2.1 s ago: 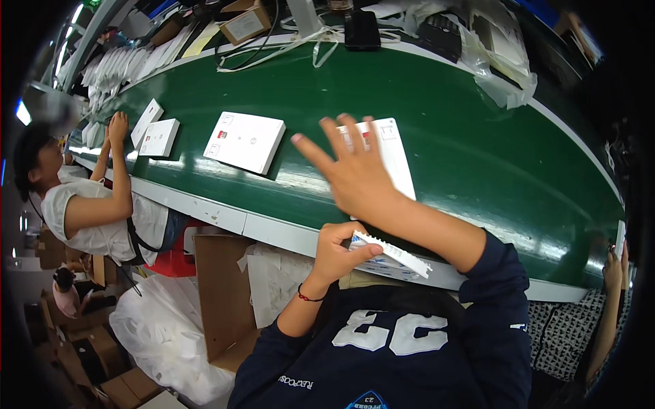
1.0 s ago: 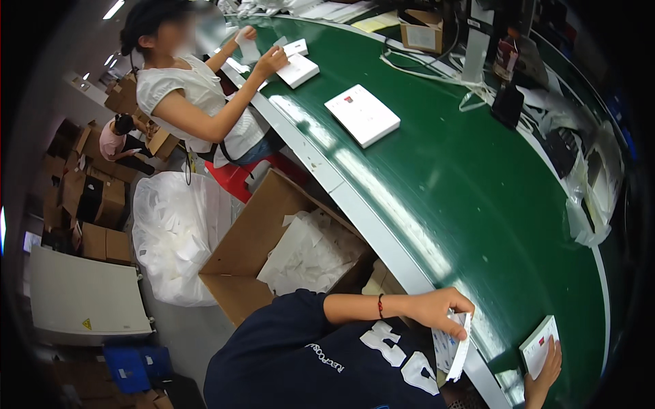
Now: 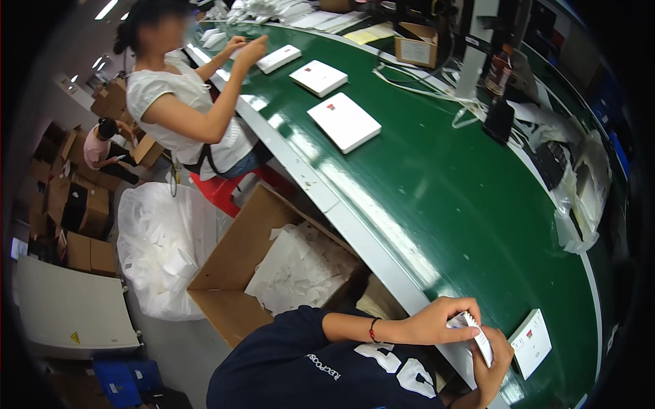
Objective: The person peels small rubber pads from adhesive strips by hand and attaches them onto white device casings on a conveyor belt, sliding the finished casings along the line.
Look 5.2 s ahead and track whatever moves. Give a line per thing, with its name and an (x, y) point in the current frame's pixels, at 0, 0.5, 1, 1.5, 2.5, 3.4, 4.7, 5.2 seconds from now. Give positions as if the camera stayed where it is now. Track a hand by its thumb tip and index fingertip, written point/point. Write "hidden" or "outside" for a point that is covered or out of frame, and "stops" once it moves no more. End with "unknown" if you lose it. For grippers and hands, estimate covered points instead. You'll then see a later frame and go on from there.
white adhesive sheet of rubber pads: (471, 335) (454, 328) (469, 318) (456, 326) (452, 343) (464, 358) (473, 375) (471, 378)
left hand: (470, 332)/(469, 325) (458, 330)/(463, 315) (462, 323)/(464, 311) (458, 337)/(462, 322) (457, 342)/(457, 333) (465, 351)/(462, 347) (469, 376)/(471, 368) (467, 378)/(469, 371)
right hand: (466, 351)/(480, 324) (464, 337)/(471, 323) (469, 327)/(477, 314) (464, 334)/(470, 324) (474, 344)/(477, 339) (531, 299)/(531, 301) (521, 299)/(522, 293) (516, 304)/(524, 287)

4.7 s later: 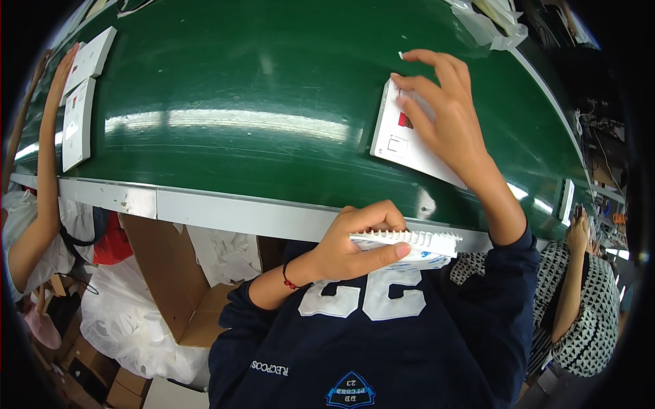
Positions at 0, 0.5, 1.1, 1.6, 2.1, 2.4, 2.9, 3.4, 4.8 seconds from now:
white adhesive sheet of rubber pads: (407, 248) (409, 253) (415, 262) (444, 247) (419, 258) (413, 260) (414, 256) (418, 238) (430, 240)
left hand: (402, 253)/(398, 241) (403, 255)/(398, 245) (410, 266)/(404, 254) (438, 251)/(428, 242) (413, 264)/(409, 254) (405, 266)/(403, 253) (405, 255)/(399, 242) (414, 236)/(403, 230) (427, 238)/(411, 236)
right hand: (408, 99)/(405, 91) (402, 111)/(397, 83) (362, 141)/(365, 127) (371, 149)/(354, 142) (363, 164)/(339, 145) (340, 157)/(310, 137) (379, 169)/(363, 140) (453, 236)/(451, 219) (401, 91)/(401, 84)

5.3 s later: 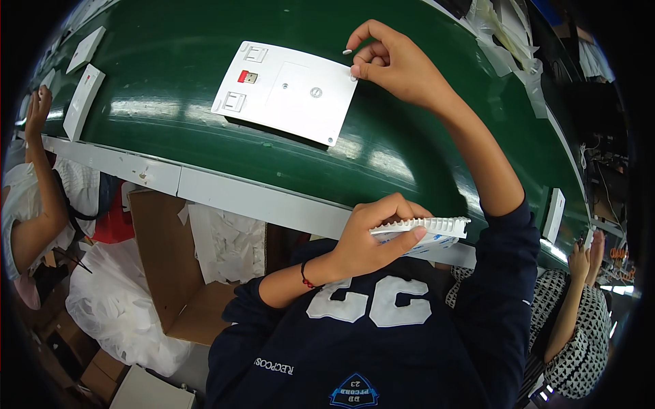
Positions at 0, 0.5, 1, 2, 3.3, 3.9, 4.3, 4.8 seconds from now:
white adhesive sheet of rubber pads: (425, 231) (431, 234) (444, 239) hidden (481, 253) stops
white device casing: (286, 93) (286, 93) (286, 93) (286, 93) (257, 79) (240, 65) (204, 47) (204, 47)
left hand: (420, 235)/(407, 230) (428, 238)/(417, 232) (439, 242)/(428, 236) unknown
right hand: (355, 69)/(351, 57) (361, 84)/(345, 52) (340, 72)/(342, 44) (316, 104)/(321, 107) (298, 106)/(309, 103) (315, 97)/(296, 79) (340, 97)/(300, 61) unknown

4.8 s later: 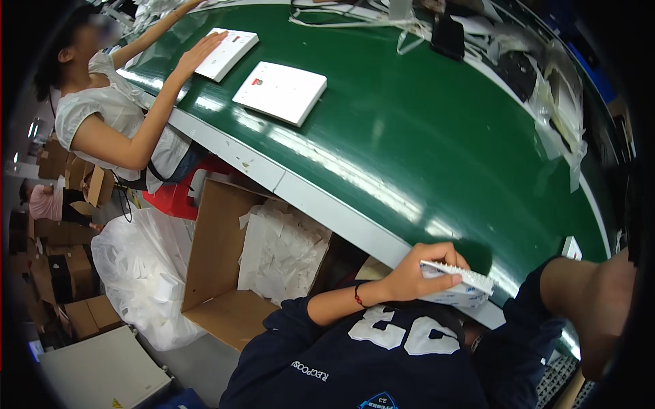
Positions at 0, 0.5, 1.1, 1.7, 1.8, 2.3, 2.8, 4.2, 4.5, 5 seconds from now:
white adhesive sheet of rubber pads: (457, 285) (447, 295) (447, 285) (478, 302) (477, 303) (484, 305) (483, 302) (484, 309) (494, 309) (494, 312)
white device casing: (571, 249) (571, 249) (571, 249) (562, 284) (561, 285) (561, 266) stops
left hand: (455, 285)/(444, 280) (441, 292)/(433, 286) (440, 277)/(432, 271) (475, 296)/(469, 288) (475, 297)/(469, 291) (480, 301)/(473, 295) (479, 300)/(472, 294) (480, 313)/(476, 304) (490, 314)/(485, 305) (491, 314)/(486, 306)

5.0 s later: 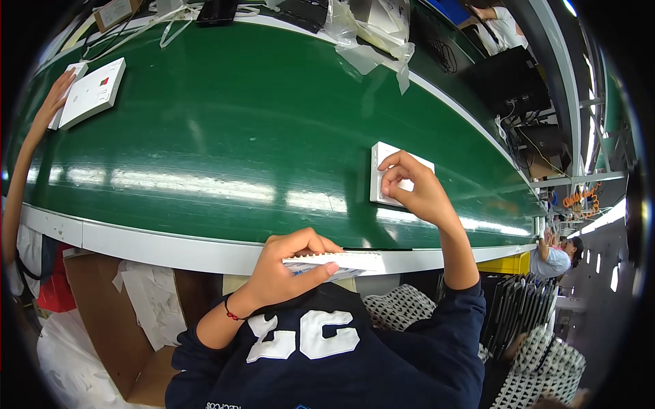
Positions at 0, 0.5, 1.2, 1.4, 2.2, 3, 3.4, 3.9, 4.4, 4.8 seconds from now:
white adhesive sheet of rubber pads: (336, 266) (337, 265) (338, 263) (339, 262) (341, 263) (314, 265) (299, 254) (338, 238) (336, 265) (352, 281)
right hand: (389, 191)/(386, 174) (374, 191)/(371, 176) (361, 188)/(365, 174) (355, 187)/(360, 173) (333, 190)/(324, 185) (378, 249)/(343, 219) (300, 310)/(294, 276) (330, 286)/(330, 251) (346, 270)/(355, 246) (361, 283)/(363, 264)

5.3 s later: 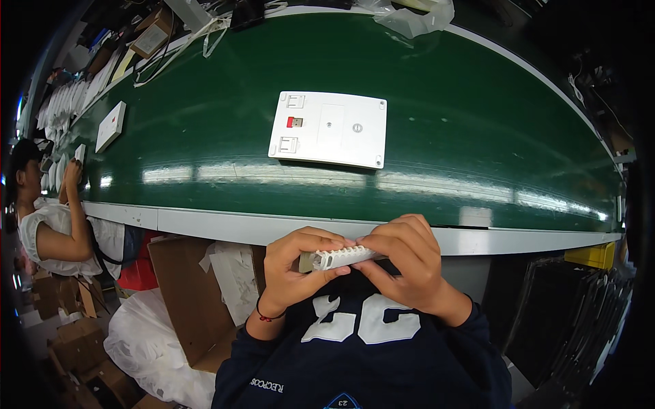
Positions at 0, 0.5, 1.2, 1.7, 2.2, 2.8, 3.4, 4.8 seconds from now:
white adhesive sheet of rubber pads: (343, 258) (360, 269) (373, 258) (384, 249) (416, 259) (412, 284) (421, 289) (456, 267)
left hand: (352, 281)/(332, 249) (366, 273)/(364, 258) (388, 259)/(376, 244) (396, 260)/(395, 251) (403, 262)/(396, 251) (400, 286)/(403, 269) (408, 291)/(414, 274) (444, 266)/(446, 252)
right hand: (360, 260)/(363, 243) (382, 255)/(378, 250) (397, 262)/(393, 261) (410, 255)/(407, 258) (450, 202)/(445, 207) (387, 106)/(389, 105) (385, 113)/(383, 112) (363, 148)/(355, 130)

